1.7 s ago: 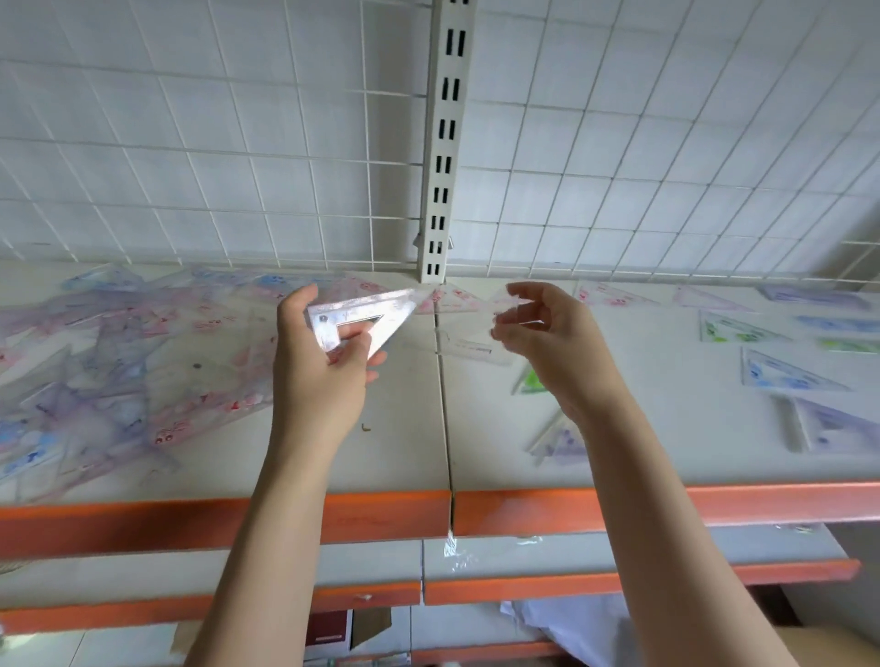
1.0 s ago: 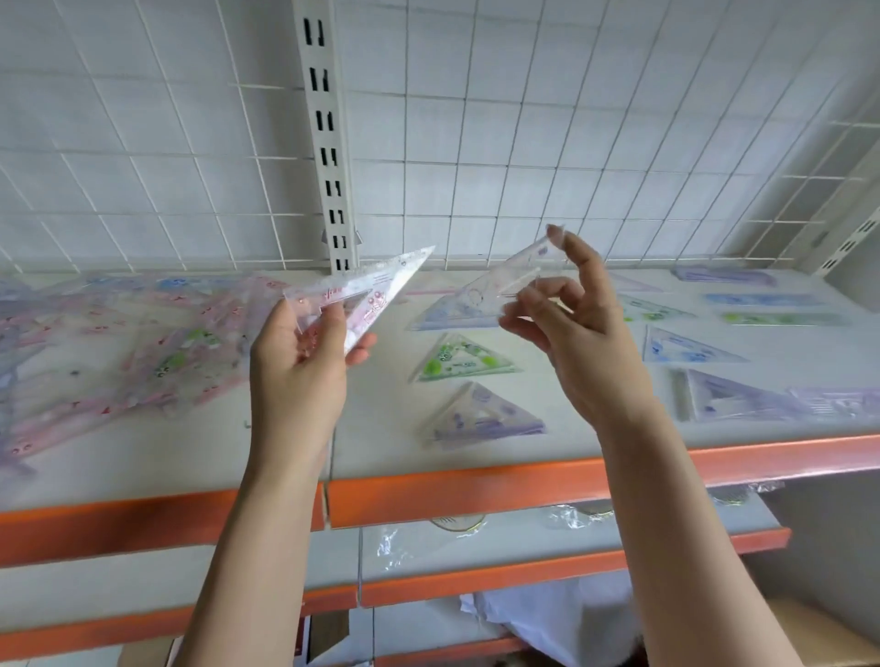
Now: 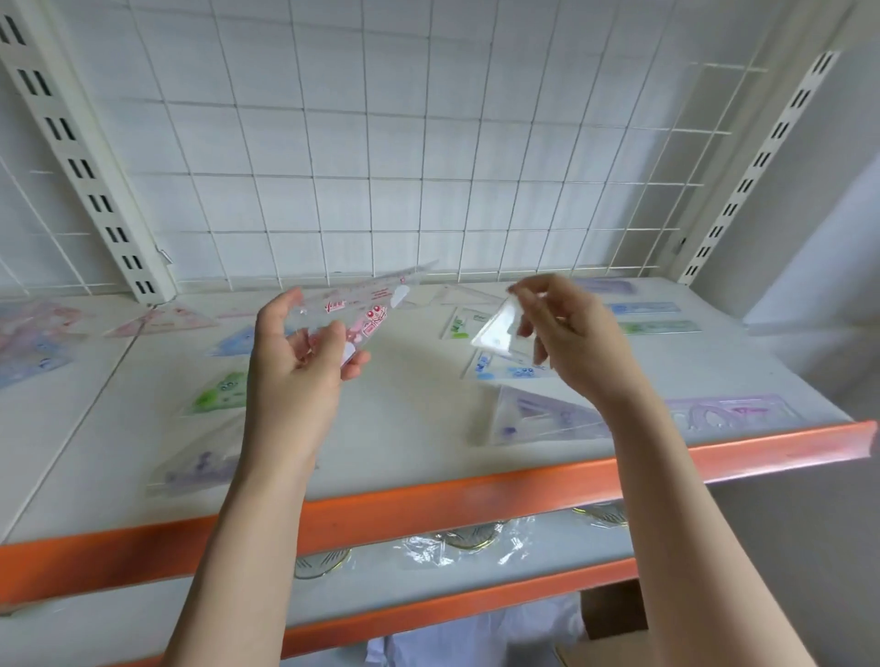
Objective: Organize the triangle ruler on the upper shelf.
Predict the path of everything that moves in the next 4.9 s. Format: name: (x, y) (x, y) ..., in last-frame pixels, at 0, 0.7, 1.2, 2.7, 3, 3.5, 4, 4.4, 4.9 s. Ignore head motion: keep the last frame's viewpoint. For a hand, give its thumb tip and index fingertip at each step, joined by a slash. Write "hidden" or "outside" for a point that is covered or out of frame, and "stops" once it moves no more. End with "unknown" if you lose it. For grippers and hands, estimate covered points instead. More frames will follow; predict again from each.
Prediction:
long pink-patterned triangle ruler: (355, 307) (390, 340) (364, 331) (349, 302) stops
clear purple-marked triangle ruler: (512, 334) (523, 409) stops
left hand: (334, 315)/(311, 286) (361, 323)/(356, 294) (322, 324)/(332, 331) (213, 300)/(218, 292) (66, 360)/(75, 343) outside (0, 369)/outside outside outside
right hand: (520, 289)/(510, 295) (524, 367)/(516, 354) (491, 336)/(485, 324) (270, 321)/(269, 311) (119, 351)/(125, 340) (7, 383)/(24, 370) (40, 369)/(54, 356) outside outside

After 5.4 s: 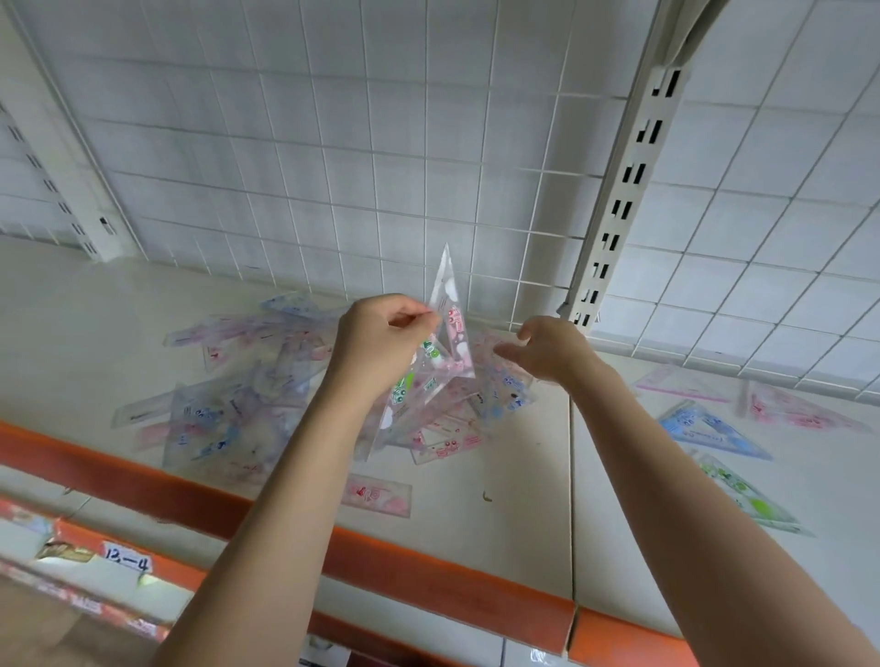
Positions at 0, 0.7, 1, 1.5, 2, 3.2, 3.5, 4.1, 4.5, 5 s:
long pink-patterned triangle ruler: (444, 330) (424, 308) (446, 336) (492, 357) (513, 366) (520, 365) (581, 357) (804, 406) (802, 413) (793, 408)
small pink isosceles triangle ruler: (495, 349) (499, 358) (543, 366) (625, 411) (656, 394) (586, 373) (595, 378) stops
left hand: (435, 314)/(440, 308) (407, 293)/(413, 296) (421, 301)/(441, 308) (523, 389)/(485, 337) (525, 396)/(505, 322) (533, 389)/(488, 305) (606, 384)/(568, 323) (826, 421)/(776, 376) (828, 420)/(773, 377) (698, 400)/(683, 370)
right hand: (497, 345)/(521, 343) (519, 355)/(528, 367) (553, 349)/(549, 357) (655, 387)/(646, 404) (627, 424)/(693, 362) (588, 379)/(604, 312) (699, 377)/(691, 343) outside outside (740, 430)/(725, 403)

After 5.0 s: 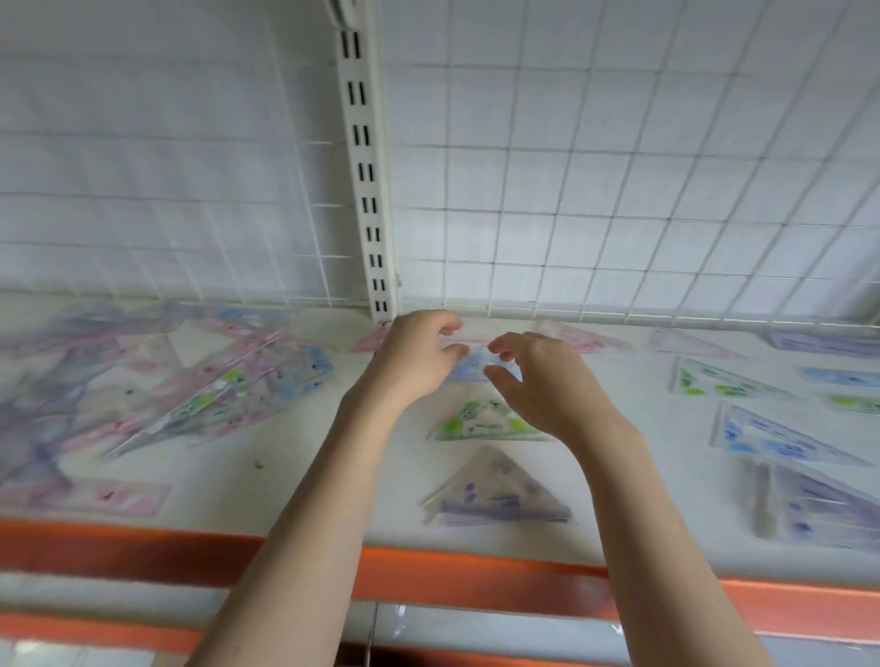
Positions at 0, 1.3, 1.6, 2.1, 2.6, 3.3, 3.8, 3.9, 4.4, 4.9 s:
blue-patterned triangle ruler: (303, 370) (303, 370) (303, 370) (293, 359) (284, 373) (376, 375) (471, 361) (470, 360) (498, 362) (498, 362)
long green-patterned triangle ruler: (206, 399) (206, 399) (206, 399) (223, 390) (227, 377) (295, 366) (350, 352) (346, 347) (398, 333) (576, 307)
left hand: (464, 340)/(458, 316) (157, 385)/(157, 359) (170, 383)/(171, 354) (226, 418)/(208, 360) (229, 401)/(219, 364) (293, 342)/(282, 311) (305, 329)/(306, 280) (301, 328)/(304, 279) (362, 325)/(350, 268) (595, 311)/(549, 266)
right hand: (490, 359)/(487, 339) (270, 387)/(324, 383) (272, 386)/(329, 372) (325, 360)/(318, 361) (332, 368)/(322, 367) (390, 394)/(442, 348) (482, 376)/(514, 355) (476, 372)/(505, 350) (511, 369)/(526, 334) (649, 394)/(660, 366)

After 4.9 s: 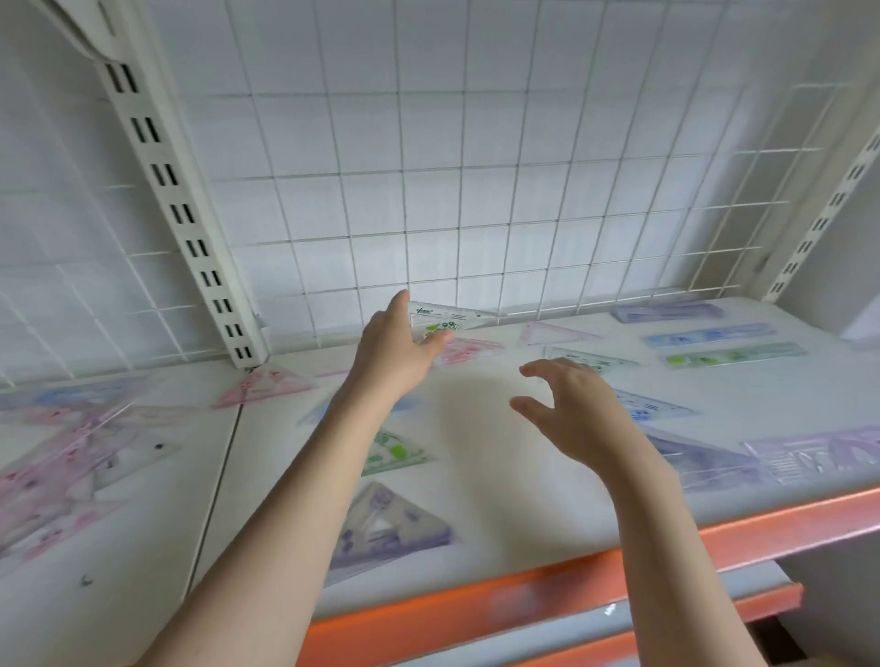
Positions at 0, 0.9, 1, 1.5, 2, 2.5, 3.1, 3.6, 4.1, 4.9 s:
long green-patterned triangle ruler: (437, 320) (437, 351) (437, 351) (437, 351) (430, 350) (523, 340) (559, 374) (559, 378) (572, 363) (556, 372)
left hand: (451, 323)/(404, 285) (408, 359)/(373, 339) (376, 377)/(339, 360) (289, 396)/(270, 365) (293, 392)/(272, 359) (378, 382)/(353, 346) (419, 397)/(393, 364) (420, 400)/(394, 364) (412, 397)/(385, 362) (180, 464)/(148, 432)
right hand: (513, 392)/(521, 362) (462, 370)/(467, 343) (428, 376)/(432, 349) (421, 357)/(440, 317) (399, 369)/(427, 336) (493, 358)/(513, 307) (545, 385)/(554, 352) (555, 396)/(566, 361) (582, 341)/(571, 335) (244, 440)/(246, 411)

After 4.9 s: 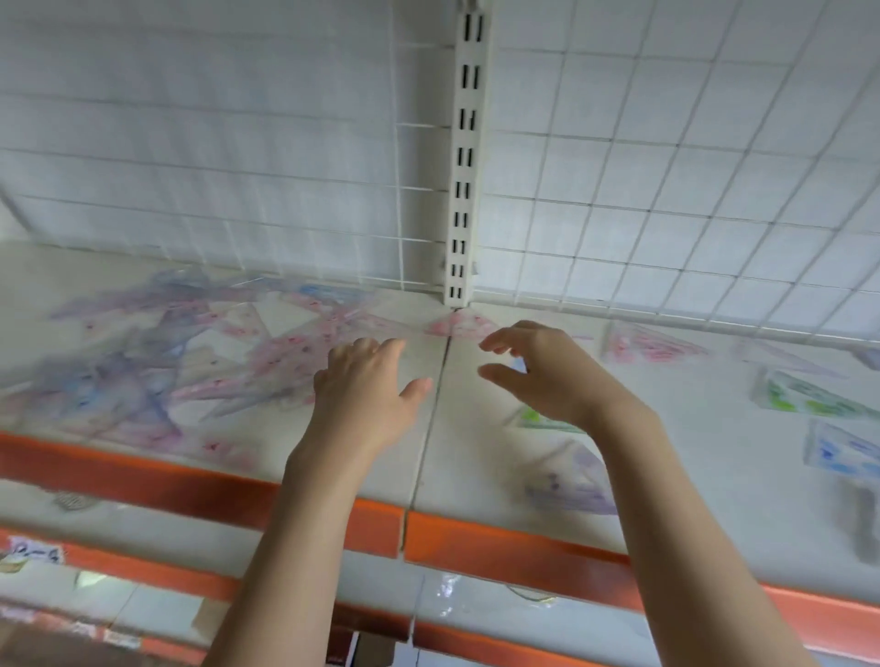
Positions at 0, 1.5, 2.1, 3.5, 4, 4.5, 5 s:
clear purple-marked triangle ruler: hidden (276, 379) (308, 381) (507, 332) (631, 359) (809, 390) (758, 495)
pink-patterned straight ruler: hidden hidden hidden (315, 344) (516, 292) (810, 328) outside
left hand: (427, 368)/(400, 335) (260, 364)/(258, 318) (278, 325)/(280, 305) (323, 325)/(320, 324) (478, 317)/(478, 323) (756, 369)/(730, 350) (847, 428)/(817, 386)
right hand: (479, 365)/(476, 342) (286, 399)/(310, 346) (286, 397)/(326, 353) (477, 337)/(491, 326) (632, 343)/(664, 343) outside outside

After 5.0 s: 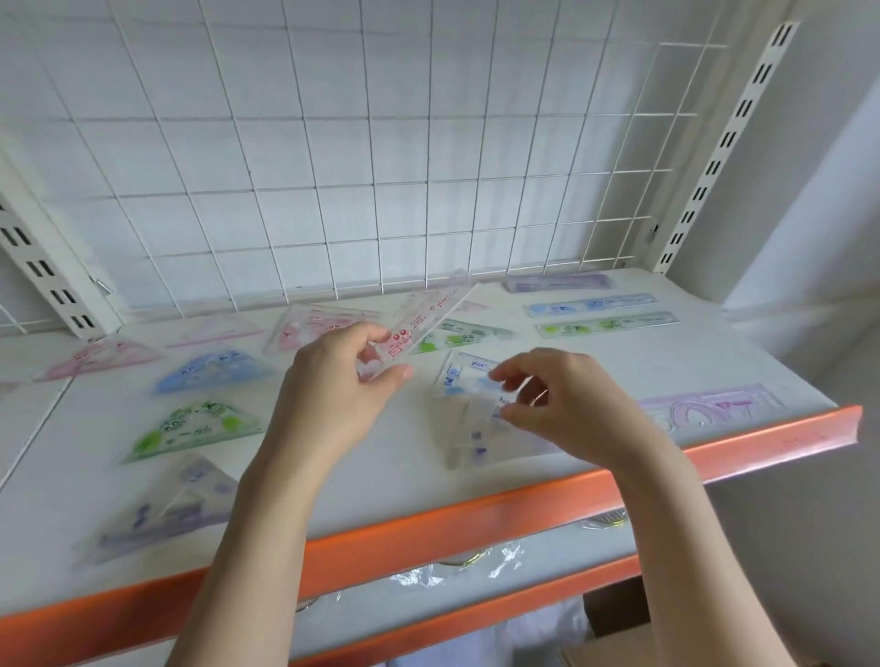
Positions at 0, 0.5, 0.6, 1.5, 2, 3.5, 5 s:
clear purple-marked triangle ruler: (492, 419) (483, 442) (483, 442) (483, 442) (483, 442) hidden hidden
pink-patterned straight ruler: (419, 322) (474, 336) (503, 325) (673, 346) (671, 347) hidden hidden
left hand: (408, 361)/(390, 330) (448, 366)/(437, 325) (475, 359)/(462, 322) (633, 359)/(610, 347) (645, 378)/(600, 369) outside outside
right hand: (504, 406)/(487, 378) (529, 384)/(518, 358) (550, 381)/(539, 359) (687, 375)/(672, 360) (685, 375)/(671, 364) outside outside

